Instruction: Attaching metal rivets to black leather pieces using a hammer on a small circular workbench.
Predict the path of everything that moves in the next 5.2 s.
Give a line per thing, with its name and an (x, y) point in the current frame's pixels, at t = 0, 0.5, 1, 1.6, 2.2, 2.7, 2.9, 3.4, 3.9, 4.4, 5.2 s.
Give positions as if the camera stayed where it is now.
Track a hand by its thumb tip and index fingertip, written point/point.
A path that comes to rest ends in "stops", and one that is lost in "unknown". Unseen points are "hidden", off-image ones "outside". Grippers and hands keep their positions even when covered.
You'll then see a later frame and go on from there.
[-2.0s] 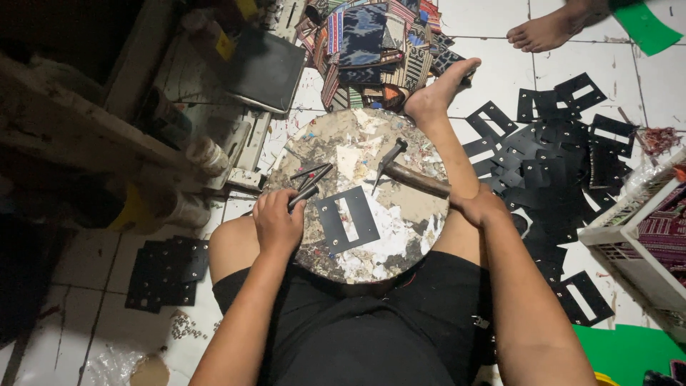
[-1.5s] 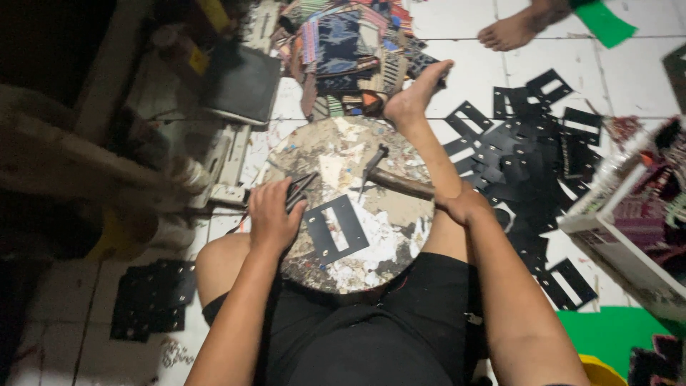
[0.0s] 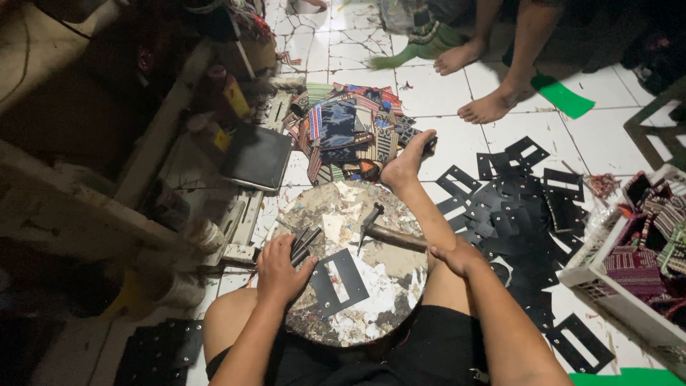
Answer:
left hand: (315, 261)/(294, 236) (316, 260)/(294, 236) (315, 257)/(295, 237) (314, 256)/(295, 236) (318, 259)/(303, 232) (323, 246)/(315, 220) (322, 241)/(320, 229) (317, 264)/(299, 223) (318, 244)/(320, 225) (316, 245)/(318, 233) (316, 249)/(314, 237)

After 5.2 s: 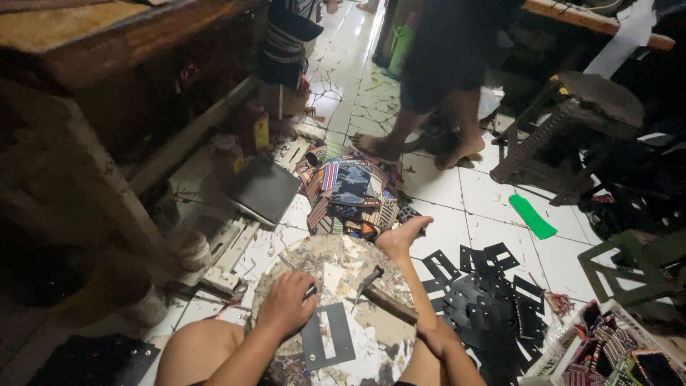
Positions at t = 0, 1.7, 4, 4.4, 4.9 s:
bunch of metal punch rods: (308, 292) (299, 292) (292, 297) stops
left hand: (316, 295)/(315, 283) (313, 295)/(305, 276) (226, 311)/(212, 296) (235, 340)/(213, 323) (238, 334)/(235, 319)
right hand: (414, 321)/(430, 318) (463, 226)/(452, 230) (460, 351)/(445, 360) (449, 356)/(449, 348) (425, 351)/(435, 343)

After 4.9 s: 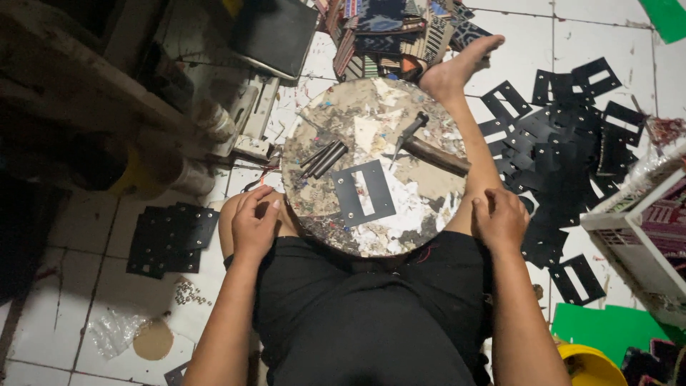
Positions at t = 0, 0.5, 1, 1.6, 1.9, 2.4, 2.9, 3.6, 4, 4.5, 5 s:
left hand: (275, 203)/(269, 188) (268, 211)/(252, 197) (269, 211)/(256, 197) (272, 205)/(255, 192) (278, 201)/(255, 190) (279, 206)/(252, 199) (265, 214)/(247, 204) (326, 187)/(311, 161) (325, 167)/(320, 150) (292, 189)/(283, 172) (160, 310)/(155, 303)

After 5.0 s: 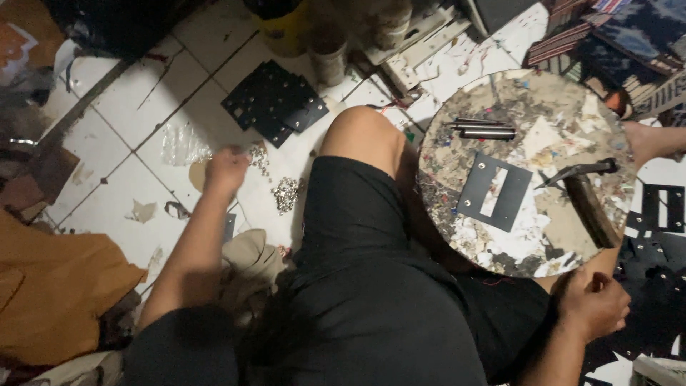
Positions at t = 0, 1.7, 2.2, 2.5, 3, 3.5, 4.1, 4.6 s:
small metal rivet: hidden hidden hidden hidden hidden (366, 157) (479, 233) (516, 234)
left hand: (249, 156)/(245, 147) (283, 178)/(276, 177) unknown
right hand: (585, 272)/(598, 276) (582, 271)/(596, 274) (585, 271)/(595, 274) (585, 271)/(599, 275) (586, 275)/(598, 277) (611, 289)/(623, 285) (485, 244)/(489, 232) (517, 239)/(519, 231)

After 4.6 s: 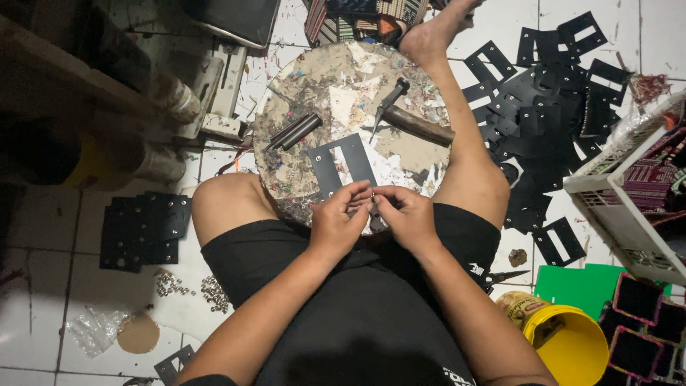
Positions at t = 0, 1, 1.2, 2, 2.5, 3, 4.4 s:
black slotted leather piece: (342, 167) (342, 167) (342, 167) (342, 167) (344, 164) (342, 163) (385, 195)
small metal rivet: (372, 195) (370, 189) (371, 190) (370, 189) (392, 192) hidden (388, 204)
left hand: (367, 205)/(366, 180) (365, 199)/(371, 181) (364, 199)/(370, 182) (363, 195)/(352, 176) (366, 207)/(366, 181) (359, 191)/(358, 189) (357, 188)/(369, 186)
right hand: (376, 198)/(372, 191) (373, 196)/(372, 186) (372, 197)/(370, 187) (381, 193)/(371, 181) (392, 199)/(389, 193) (401, 197)/(396, 193) (389, 206)/(393, 199)

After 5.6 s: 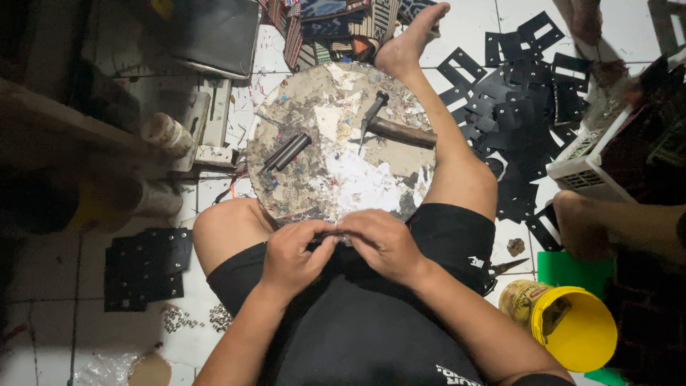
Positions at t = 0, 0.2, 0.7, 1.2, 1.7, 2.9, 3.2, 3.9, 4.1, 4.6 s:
black slotted leather piece: (336, 235) (337, 198) (331, 179) stops
left hand: (333, 235)/(336, 229) (339, 208)/(337, 200) (358, 207)/(356, 199) (361, 225)/(356, 202) (359, 226)/(354, 202) (358, 224)/(353, 202) (358, 223)/(353, 204) (333, 196)/(328, 178) (299, 170)/(295, 151) (297, 167)/(293, 151)
right hand: (347, 233)/(337, 225) (386, 195)/(383, 184) (393, 189)/(397, 184) (390, 191)/(394, 187) (392, 189)/(393, 183) (358, 195)/(351, 183) (357, 200)/(355, 190) stops

